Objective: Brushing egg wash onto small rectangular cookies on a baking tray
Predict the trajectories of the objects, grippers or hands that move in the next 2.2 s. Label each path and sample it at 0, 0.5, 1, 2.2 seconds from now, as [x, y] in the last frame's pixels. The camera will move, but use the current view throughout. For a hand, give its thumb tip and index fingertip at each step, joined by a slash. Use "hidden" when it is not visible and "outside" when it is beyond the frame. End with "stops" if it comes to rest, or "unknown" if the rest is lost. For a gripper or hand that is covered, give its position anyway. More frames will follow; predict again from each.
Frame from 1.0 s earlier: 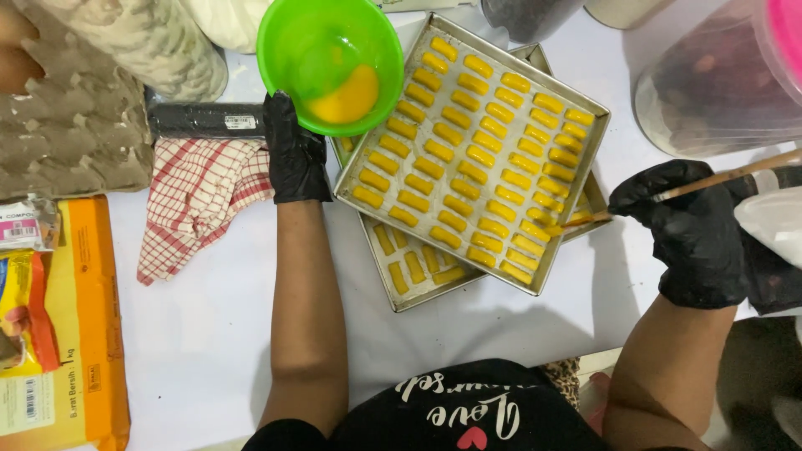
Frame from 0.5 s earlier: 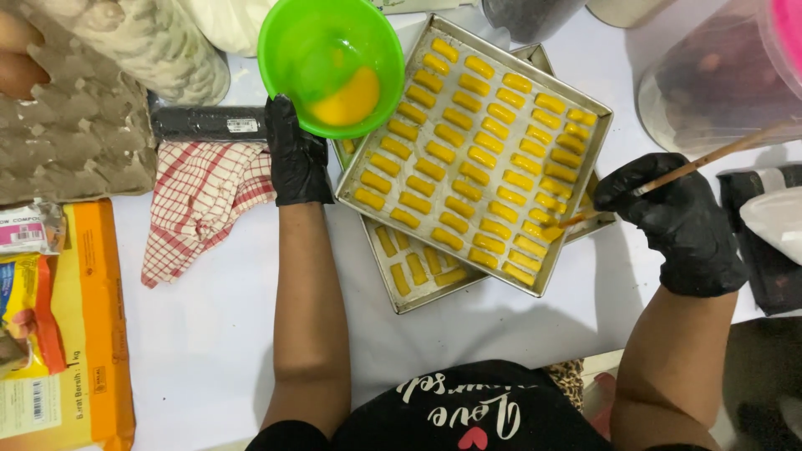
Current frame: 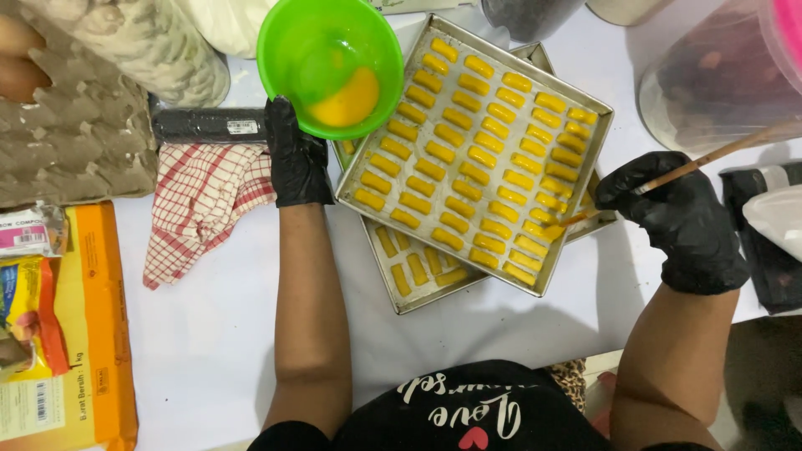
wooden-handled brush: [667, 178] [674, 182] [629, 186] [658, 184]
right hand: [617, 207]/[608, 188] [626, 205]/[610, 192] [593, 223]/[573, 202] [611, 203]/[610, 188]

